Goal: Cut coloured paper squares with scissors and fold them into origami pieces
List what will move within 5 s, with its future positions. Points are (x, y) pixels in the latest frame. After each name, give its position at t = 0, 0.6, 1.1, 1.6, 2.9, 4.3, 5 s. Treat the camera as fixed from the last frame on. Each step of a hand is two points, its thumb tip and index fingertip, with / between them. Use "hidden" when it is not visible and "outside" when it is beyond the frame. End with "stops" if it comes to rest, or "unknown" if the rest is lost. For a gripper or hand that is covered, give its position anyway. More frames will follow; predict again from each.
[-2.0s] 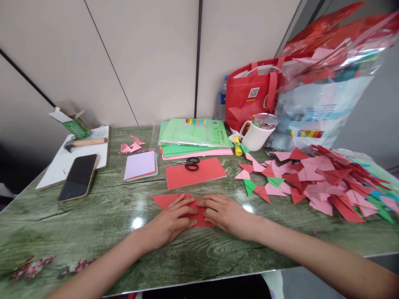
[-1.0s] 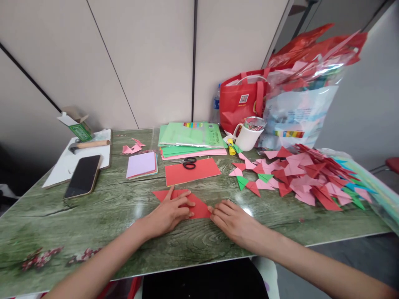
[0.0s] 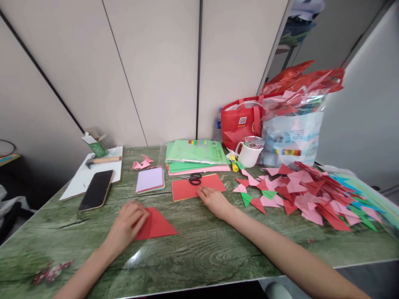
red paper sheet: (153, 224) (133, 217) stops
red paper sheet: (196, 187) (195, 176) (205, 218) (208, 221) (217, 224) stops
left hand: (145, 215)/(148, 216) (132, 177)/(129, 170) (165, 221)/(172, 211) (185, 237)/(190, 238) (190, 238)/(198, 226) (185, 238)/(198, 228) (183, 241)/(199, 229)
right hand: (204, 198)/(198, 194) (201, 177)/(201, 182) (212, 237)/(205, 232) (210, 240)/(212, 240) (204, 219)/(200, 221) (208, 221)/(201, 219) (208, 221)/(200, 219)

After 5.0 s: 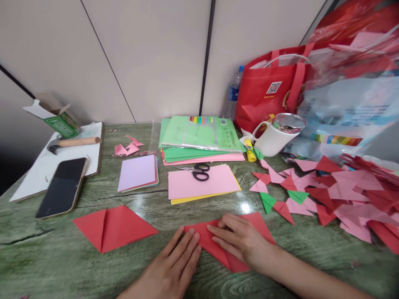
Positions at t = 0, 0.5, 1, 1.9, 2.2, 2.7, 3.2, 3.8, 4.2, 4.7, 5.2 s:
red paper sheet: (229, 242) (229, 241) (229, 242) (231, 243) (232, 243) (232, 242) (233, 245) (233, 244) (232, 245) (203, 243) (207, 230)
left hand: (183, 268)/(205, 251) (185, 270)/(204, 249) (185, 271)/(205, 249) (202, 290)/(194, 237) outside/(195, 237) outside/(209, 251) outside/(222, 263) outside/(214, 257) outside/(222, 259) (190, 298)/(185, 266) (201, 249)/(207, 249)
right hand: (217, 238)/(206, 231) (217, 236)/(207, 231) (217, 238)/(206, 232) (215, 239)/(208, 234) (214, 240)/(208, 233) (213, 238)/(208, 231) (210, 242)/(211, 235) (190, 240)/(191, 235) (177, 229)/(179, 228) (245, 207)/(235, 201) (234, 206)/(224, 192)

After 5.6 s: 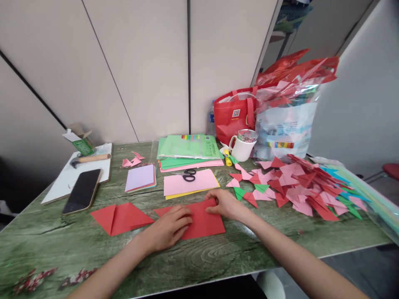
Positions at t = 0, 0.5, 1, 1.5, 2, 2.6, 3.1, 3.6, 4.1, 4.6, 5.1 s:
left hand: (187, 227)/(195, 226) (188, 228)/(201, 220) (189, 224)/(199, 224) (193, 226)/(207, 223) (194, 227)/(207, 225) (195, 224)/(203, 225) (197, 227)/(203, 224) (197, 227)/(204, 223) (197, 227)/(204, 223) (197, 228)/(203, 225) (195, 231)/(203, 225)
right hand: (209, 210)/(206, 201) (215, 235)/(206, 234) (217, 232)/(206, 229) (215, 232)/(205, 226) (215, 229)/(205, 224) (216, 228)/(206, 226) (219, 231)/(210, 226) (221, 231)/(211, 226) (221, 232)/(211, 227) (224, 232)/(209, 230) (212, 229)/(210, 229)

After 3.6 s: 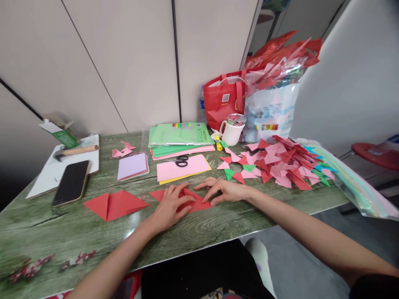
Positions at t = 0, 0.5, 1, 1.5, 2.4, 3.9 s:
red paper sheet: (186, 199) (185, 199) (185, 199) (183, 199) (184, 200) (165, 193)
left hand: (190, 206)/(196, 202) (189, 206)/(196, 203) (189, 207)/(195, 205) (187, 210)/(195, 205) (187, 208)/(194, 204) (107, 175)/(96, 166)
right hand: (211, 208)/(202, 204) (211, 208)/(202, 205) (214, 207)/(200, 207) (203, 207)/(202, 207) (225, 223)/(210, 214) (190, 190)/(188, 191)

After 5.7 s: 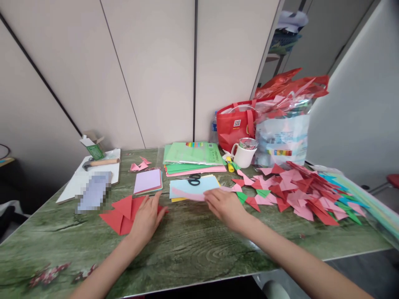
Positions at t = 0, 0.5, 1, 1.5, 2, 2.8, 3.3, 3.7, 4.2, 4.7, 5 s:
pink paper sheet: (199, 194) (214, 216) (214, 213) (211, 216) (210, 218) stops
left hand: (165, 208)/(165, 193) (193, 230)/(195, 232) (182, 227)/(192, 221) (184, 234)/(198, 224) (190, 246)/(199, 227) (192, 260)/(198, 220) (192, 257)/(197, 221) (191, 255)/(197, 221) (192, 252)/(197, 221) stops
right hand: (209, 201)/(205, 201) (207, 239)/(209, 236) (200, 217)/(199, 217) (203, 222)/(196, 218) (203, 219)/(195, 212) (205, 219)/(199, 217) (206, 219)/(201, 219) stops

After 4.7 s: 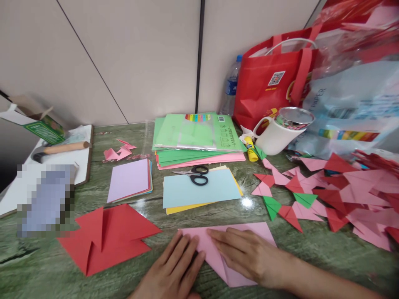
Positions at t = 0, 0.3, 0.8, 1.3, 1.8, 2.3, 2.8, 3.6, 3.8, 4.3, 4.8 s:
pink paper sheet: (229, 252) (229, 252) (229, 252) (229, 253) (229, 252) (229, 253) (229, 253) (229, 253) (229, 253) (233, 257) (234, 259)
left hand: (196, 291)/(205, 253) (194, 292)/(205, 254) (193, 290)/(204, 254) (191, 294)/(204, 254) (192, 290)/(204, 254) (190, 287)/(204, 255) (189, 288)/(204, 255) (189, 284)/(203, 253) (194, 290)/(198, 244) (199, 287)/(197, 236) outside/(214, 270)

